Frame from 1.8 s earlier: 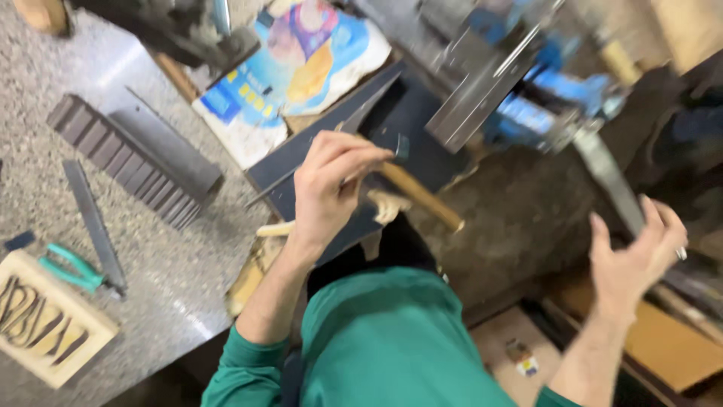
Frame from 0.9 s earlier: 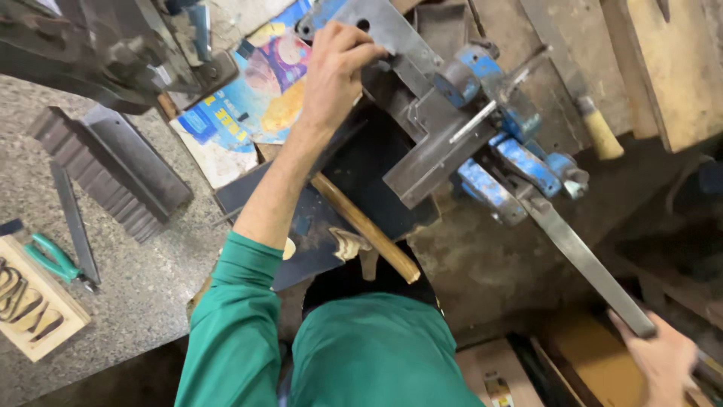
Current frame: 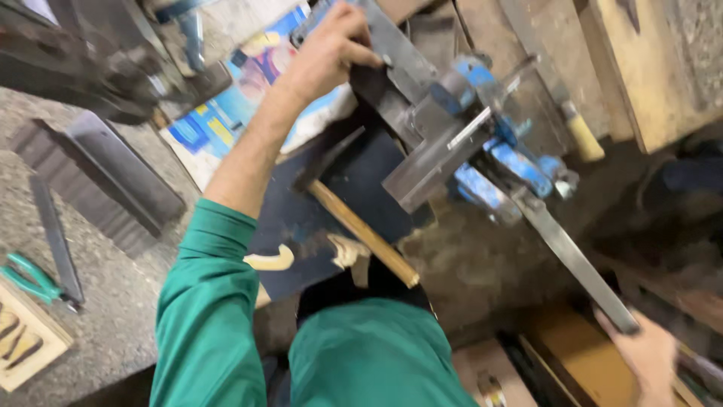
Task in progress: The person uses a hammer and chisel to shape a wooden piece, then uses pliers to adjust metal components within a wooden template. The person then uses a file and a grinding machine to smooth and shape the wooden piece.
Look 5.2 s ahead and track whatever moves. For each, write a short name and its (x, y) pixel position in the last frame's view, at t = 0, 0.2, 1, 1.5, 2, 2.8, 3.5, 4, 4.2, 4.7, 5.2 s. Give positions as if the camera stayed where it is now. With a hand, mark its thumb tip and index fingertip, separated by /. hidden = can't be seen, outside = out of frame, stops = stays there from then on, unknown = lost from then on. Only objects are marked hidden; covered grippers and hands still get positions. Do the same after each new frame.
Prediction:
curved blue steel strip: (383, 64) (388, 70) (398, 61) (387, 74) (295, 246) (249, 252) (257, 250) (256, 249) (258, 252) (282, 309) (347, 167)
hook-shaped wooden template: (269, 261) (269, 261) (269, 261) (269, 261) (269, 261) (269, 252) (276, 248) (277, 245) (278, 246) (274, 252) (274, 252)
steel lever handle of the bender: (582, 266) (593, 267) (586, 278) (552, 278) (533, 282) stops
left hand: (358, 64)/(383, 59) (354, 71)/(382, 67) (361, 67)/(388, 65) (344, 84)/(381, 71) (264, 252)/(280, 242) (238, 270)/(244, 254) (243, 266)/(252, 249) (236, 267)/(253, 251) (235, 269)/(252, 253) (264, 328)/(262, 320) (329, 174)/(337, 170)
right hand: (600, 318)/(620, 319) (615, 315)/(638, 310) (601, 319)/(620, 327) (568, 325)/(584, 324) (347, 276)/(348, 261) (272, 259)/(267, 241) (272, 260)/(268, 242) (270, 262)/(267, 243) (269, 263)/(268, 244) (274, 310)/(266, 302) (558, 311)/(603, 309)

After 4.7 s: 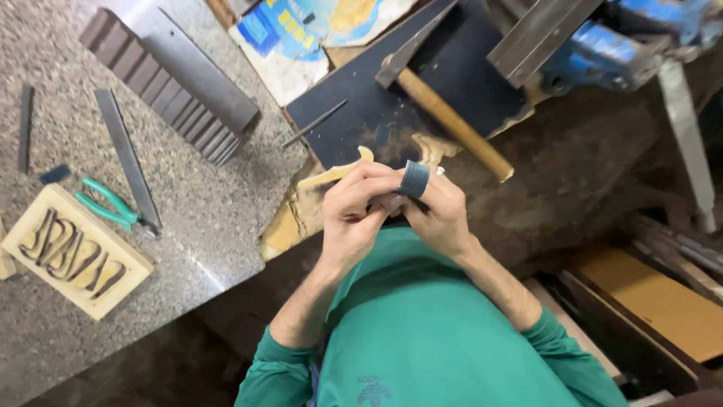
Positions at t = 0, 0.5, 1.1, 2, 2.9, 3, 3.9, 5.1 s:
curved blue steel strip: (413, 180) outside outside outside outside outside hidden (330, 145)
hook-shaped wooden template: (337, 173) (337, 173) (337, 173) (337, 173) (337, 173) (337, 173) (337, 173) (353, 148)
steel lever handle of the bender: (687, 141) (687, 141) outside (718, 167) (700, 165) (690, 178) (687, 174) (664, 177)
left hand: (399, 197)/(406, 179) outside outside outside outside outside outside (322, 167)/(323, 145)
right hand: (392, 195)/(390, 178) (669, 223)/outside outside (718, 235)/outside (716, 227)/outside (697, 235)/(722, 235) (697, 234)/(721, 228) (346, 170)/(348, 131)

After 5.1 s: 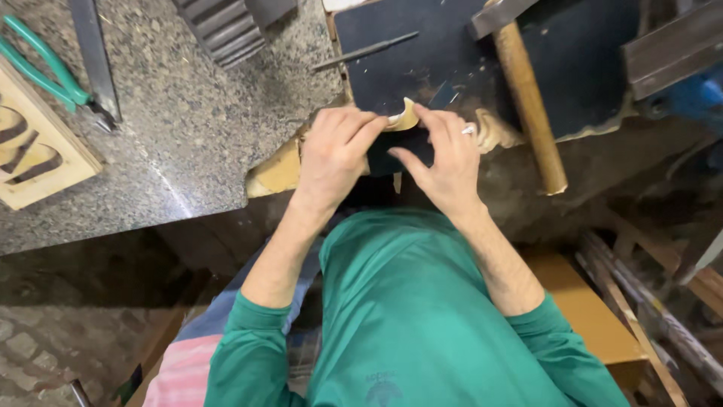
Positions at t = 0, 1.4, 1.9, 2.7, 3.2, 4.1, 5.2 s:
curved blue steel strip: (390, 120) (395, 112) (388, 111) (384, 126) outside outside outside
hook-shaped wooden template: (401, 121) (399, 122) (386, 123) stops
wooden-handled hammer: (525, 93) (525, 93) (525, 93) (547, 106) outside outside outside
left hand: (370, 144)/(382, 117) (364, 132)/(392, 111) (363, 129)/(386, 112) (373, 138)/(384, 107) outside outside outside
right hand: (394, 151)/(417, 107) (398, 129)/(412, 99) (392, 132)/(406, 104) (536, 139)/(570, 112) outside outside outside

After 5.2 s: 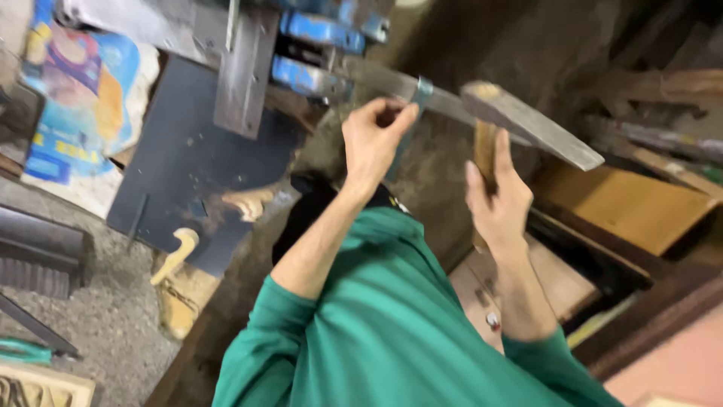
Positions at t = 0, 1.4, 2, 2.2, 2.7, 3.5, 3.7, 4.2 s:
curved blue steel strip: (413, 115) (163, 284) (177, 278) (174, 277) (177, 275) (180, 274) (174, 273) (157, 225)
hook-shaped wooden template: (175, 257) (175, 257) (237, 241) (237, 240) (245, 235) (256, 230) (251, 231) (231, 269)
wooden-handled hammer: (486, 158) (257, 207) stops
left hand: (412, 114)/(404, 113) (166, 305)/(156, 291) (172, 294)/(167, 281) (176, 296)/(165, 281) (178, 294)/(166, 279) (179, 293)/(169, 278) (173, 291)/(163, 279) (157, 255)/(141, 240)
right hand: (471, 167)/(505, 129) (212, 277)/(185, 249) (202, 270)/(183, 251) (204, 267)/(181, 251) (202, 269)/(181, 252) (203, 269)/(183, 252) (199, 273)/(178, 254) (406, 169)/(415, 148)

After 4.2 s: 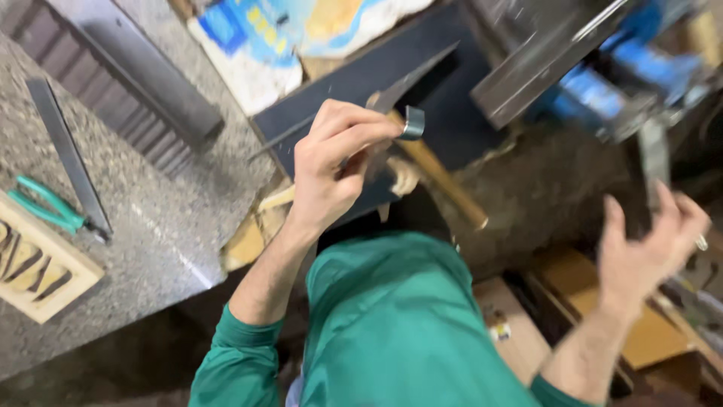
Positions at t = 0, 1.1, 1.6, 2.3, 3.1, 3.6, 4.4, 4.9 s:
curved blue steel strip: (409, 124) outside outside outside (401, 66) (274, 193) (296, 180) (296, 179)
hook-shaped wooden template: (277, 199) (277, 199) (277, 199) (277, 199) (277, 199) (277, 199) (332, 174) (325, 174)
steel lever handle of the bender: (655, 158) (647, 230) (629, 231) (641, 221) (627, 213) stops
left hand: (366, 153)/(392, 130) outside outside outside (346, 99)/(392, 56) (256, 214)/(257, 194) (282, 200)/(292, 182) (284, 195)/(294, 177)
right hand: (601, 208)/(641, 196) (684, 265)/(702, 267) (678, 280)/(691, 270) (667, 271)/(687, 277) (617, 213)/(627, 210) (303, 209)/(300, 163) (309, 191)/(304, 168) (308, 189)/(305, 168)

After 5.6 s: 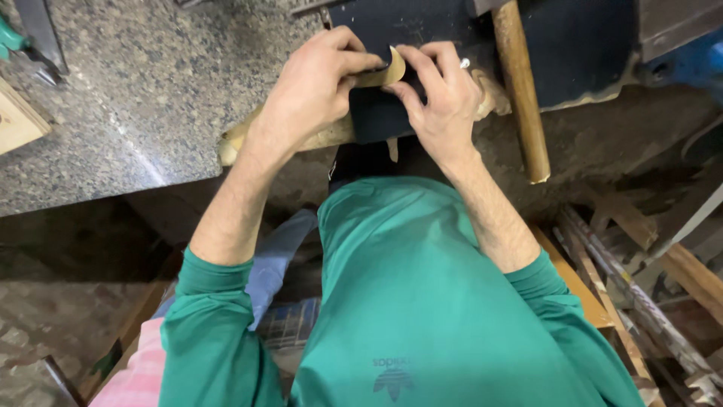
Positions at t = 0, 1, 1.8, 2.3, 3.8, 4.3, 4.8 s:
curved blue steel strip: (378, 63) (209, 16) outside outside (361, 42) (386, 45) (384, 44)
hook-shaped wooden template: (382, 77) (348, 77) (348, 77) (348, 77) (394, 71) (406, 72) (402, 68)
wooden-handled hammer: (517, 79) (491, 82) outside outside (529, 25) stops
left hand: (353, 78)/(378, 61) (202, 28)/outside outside outside (329, 51)/(343, 34) (352, 68)/(371, 39) (353, 69)/(372, 39)
right hand: (388, 86)/(402, 48) (469, 98)/(476, 60) (291, 13)/outside outside (401, 64)/(408, 3) (414, 68)/(420, 16) (408, 66)/(415, 15)

